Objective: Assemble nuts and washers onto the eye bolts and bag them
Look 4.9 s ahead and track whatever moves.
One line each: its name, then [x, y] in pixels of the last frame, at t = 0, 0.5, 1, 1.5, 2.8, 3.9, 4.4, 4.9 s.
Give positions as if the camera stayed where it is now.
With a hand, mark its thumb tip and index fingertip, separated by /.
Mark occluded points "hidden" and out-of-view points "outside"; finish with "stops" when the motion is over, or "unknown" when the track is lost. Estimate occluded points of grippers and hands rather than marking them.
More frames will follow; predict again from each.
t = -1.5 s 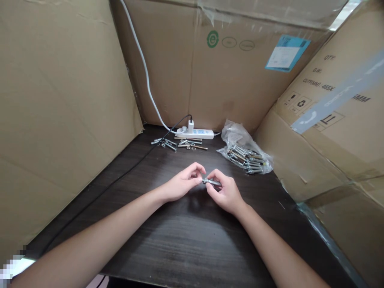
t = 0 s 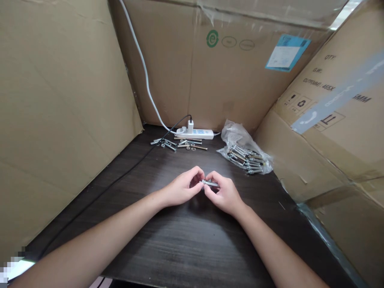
silver bolt with sleeve and nut: [210, 183] [209, 182] [238, 159] [245, 148] hidden hidden hidden hidden
brass-coloured bolt: [200, 148] [200, 148] [200, 148] [200, 148] [198, 147] [196, 144] [197, 140] [190, 143]
left hand: [205, 184]/[204, 183] [202, 185]/[201, 184] [195, 177]/[196, 176] [193, 178]/[195, 179] [179, 148]/[180, 146] [179, 148]/[179, 148] [180, 145]/[181, 144] [183, 149]/[185, 148]
right hand: [206, 187]/[207, 186] [207, 186]/[207, 186] [233, 161]/[231, 158] [241, 148]/[240, 147] [204, 150]/[202, 149] [204, 146]/[201, 144] [207, 142]/[203, 141] [200, 146]/[196, 145]

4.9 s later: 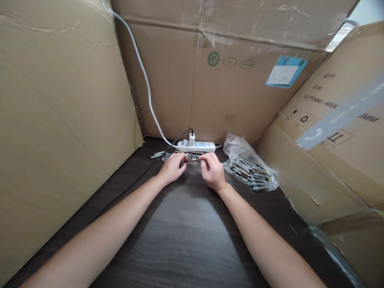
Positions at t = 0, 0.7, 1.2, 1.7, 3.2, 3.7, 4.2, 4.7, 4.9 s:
right hand: [203, 162]/[199, 160] [198, 164]/[196, 162] [199, 165]/[195, 161] [195, 169]/[193, 165] [200, 171]/[200, 169] [199, 172]/[199, 172] [195, 170]/[193, 171] stops

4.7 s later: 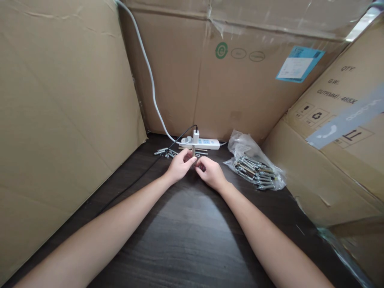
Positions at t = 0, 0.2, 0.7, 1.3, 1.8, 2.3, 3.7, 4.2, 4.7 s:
small metal ring washer: hidden hidden hidden hidden hidden hidden [195, 164] [200, 158] [197, 157]
right hand: [197, 167]/[198, 169] [197, 167]/[197, 169] [198, 167]/[197, 168] [199, 165]/[198, 166] [200, 164]/[198, 165] [200, 164]/[197, 164] [195, 167]/[195, 167] [201, 161]/[199, 157] [198, 160]/[196, 158]

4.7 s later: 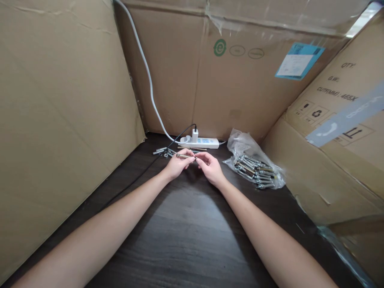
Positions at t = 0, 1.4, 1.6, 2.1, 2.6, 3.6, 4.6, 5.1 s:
brass-coloured bolt: [186, 156] [189, 159] [190, 159] [193, 162] [201, 172] [215, 181] stops
left hand: [195, 159]/[194, 158] [191, 153]/[195, 157] [191, 153]/[197, 158] [197, 156]/[195, 168] [205, 164]/[204, 179] [217, 178]/[213, 186] [216, 181]/[213, 186] [215, 181]/[212, 187]
right hand: [197, 160]/[195, 157] [198, 158]/[197, 158] [198, 157]/[198, 156] [196, 155]/[196, 154] [206, 171]/[204, 168] [221, 186]/[214, 178] [220, 189]/[218, 187] [222, 188]/[217, 182]

